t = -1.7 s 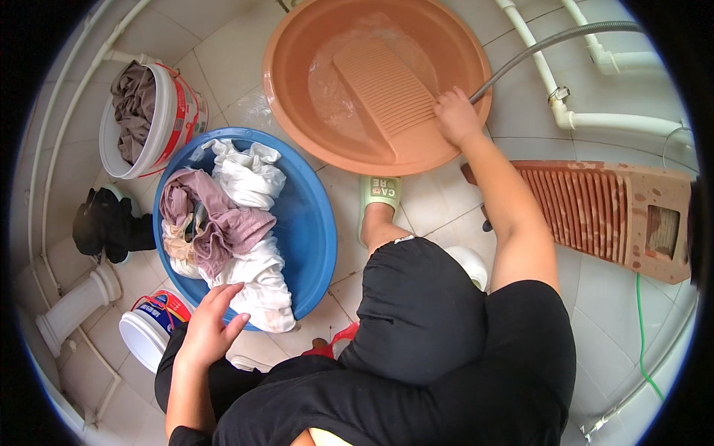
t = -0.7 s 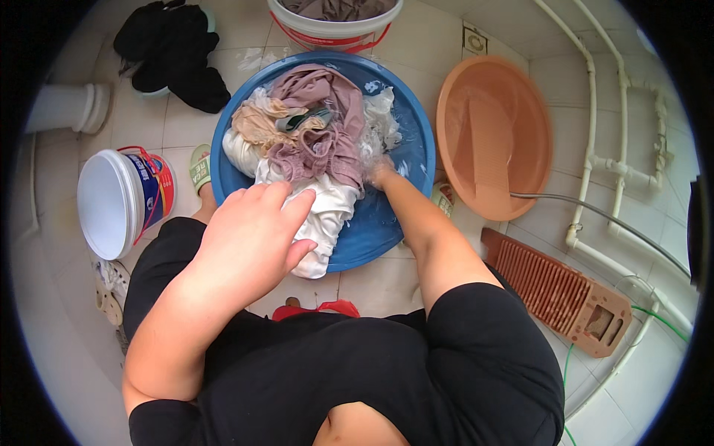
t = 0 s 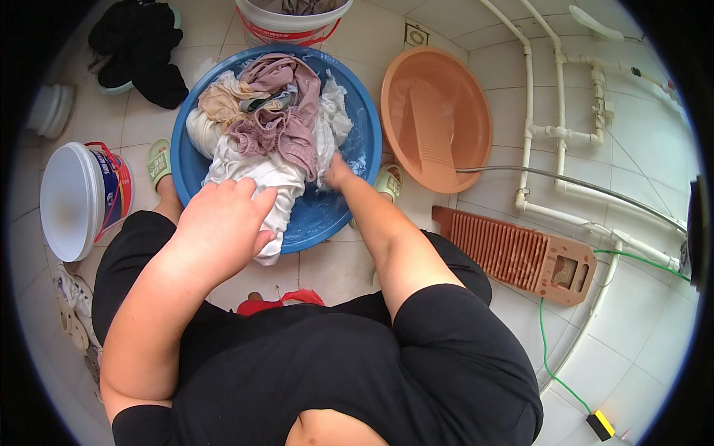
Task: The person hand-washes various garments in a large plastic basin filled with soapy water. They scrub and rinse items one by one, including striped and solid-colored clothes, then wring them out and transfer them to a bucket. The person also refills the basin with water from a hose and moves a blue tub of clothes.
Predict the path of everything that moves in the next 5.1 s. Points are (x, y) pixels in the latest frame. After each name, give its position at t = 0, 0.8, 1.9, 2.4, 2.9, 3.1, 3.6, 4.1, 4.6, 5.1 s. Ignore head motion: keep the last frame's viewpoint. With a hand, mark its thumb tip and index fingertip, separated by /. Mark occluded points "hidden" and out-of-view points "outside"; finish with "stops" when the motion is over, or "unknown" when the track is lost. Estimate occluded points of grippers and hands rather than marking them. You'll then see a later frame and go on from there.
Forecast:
plain white garment: (331, 125) (348, 146) (336, 145) (361, 142) (367, 139) (332, 137) (332, 137) (433, 115) (315, 117) (306, 153)
left hand: (265, 236)/(266, 199) (259, 231)/(264, 191) (260, 235)/(265, 195) (264, 231)/(264, 198) (251, 232)/(256, 196) (258, 232)/(265, 193) (260, 221)/(262, 188) (291, 168)/(276, 112) (244, 85)/(279, 77) (254, 150)/(298, 136)
right hand: (325, 171)/(330, 156) (380, 141)/(381, 124) (322, 177)/(324, 166) (394, 128)/(384, 112) (404, 115)/(400, 111) (336, 153)/(344, 120) (322, 186)/(318, 177) (579, 204)/(576, 103) (401, 177)/(394, 161) (384, 124)/(322, 112)

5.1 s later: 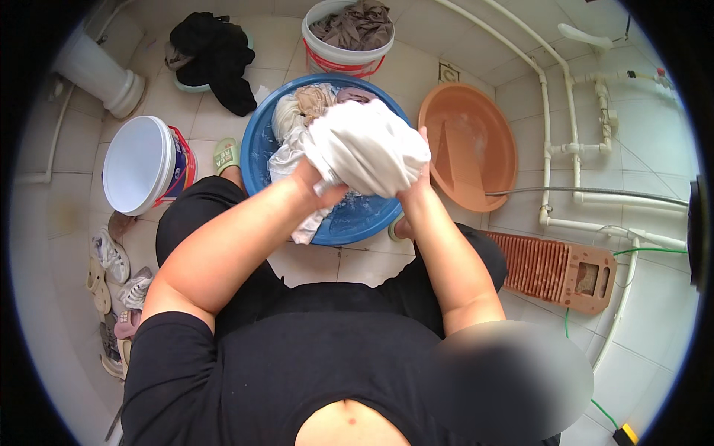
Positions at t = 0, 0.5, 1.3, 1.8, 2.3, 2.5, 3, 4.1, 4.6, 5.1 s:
plain white garment: (366, 147) (325, 129) (344, 161) (323, 120) (122, 142) (153, 169) (153, 169) hidden hidden hidden
white garment with pinkish print: (295, 173) (295, 173) (295, 173) (295, 173) (295, 173) (295, 173) (299, 183) (357, 153) (369, 163) (361, 148)
left hand: (339, 121)/(367, 120) (295, 73)/(325, 64) (348, 131)/(358, 133) (289, 94)/(302, 98) (104, 129)/(95, 125) (128, 93)/(126, 83) (253, 66)/(262, 64) (322, 91)/(322, 88) (343, 110)/(341, 106) (335, 202)/(354, 174)
right hand: (424, 126)/(380, 115) (387, 124)/(346, 124) (359, 145)/(365, 145) (384, 103)/(364, 109) (335, 141)/(329, 146) (336, 154)/(335, 156) (323, 184)/(310, 168) (385, 172)/(386, 150) (379, 187)/(376, 180) (357, 204)/(362, 193)

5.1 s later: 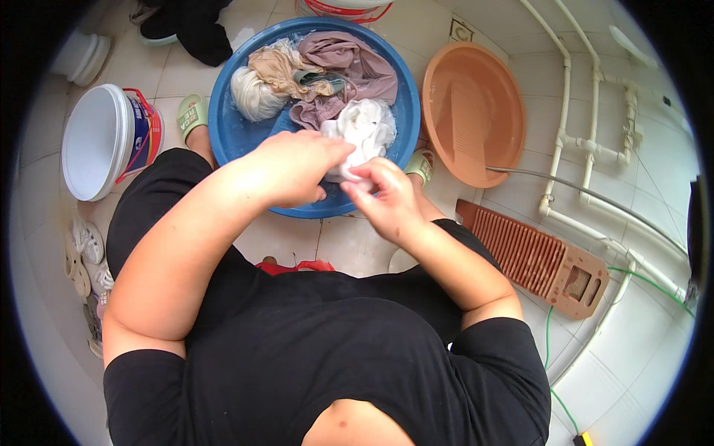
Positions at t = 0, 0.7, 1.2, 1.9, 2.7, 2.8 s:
white garment with pinkish print: (360, 136) (336, 164) (398, 163) (413, 161) (397, 125) (378, 124)
left hand: (319, 189)/(344, 152) (299, 214)/(313, 210) (280, 151)/(294, 134) (381, 161)/(376, 123) (312, 41)/(308, 42) (312, 47)/(304, 50)
right hand: (346, 191)/(353, 176) (347, 136)/(342, 139) (506, 127)/(505, 122) (464, 149)/(467, 139) (553, 140)/(552, 127) (539, 132)/(535, 124)

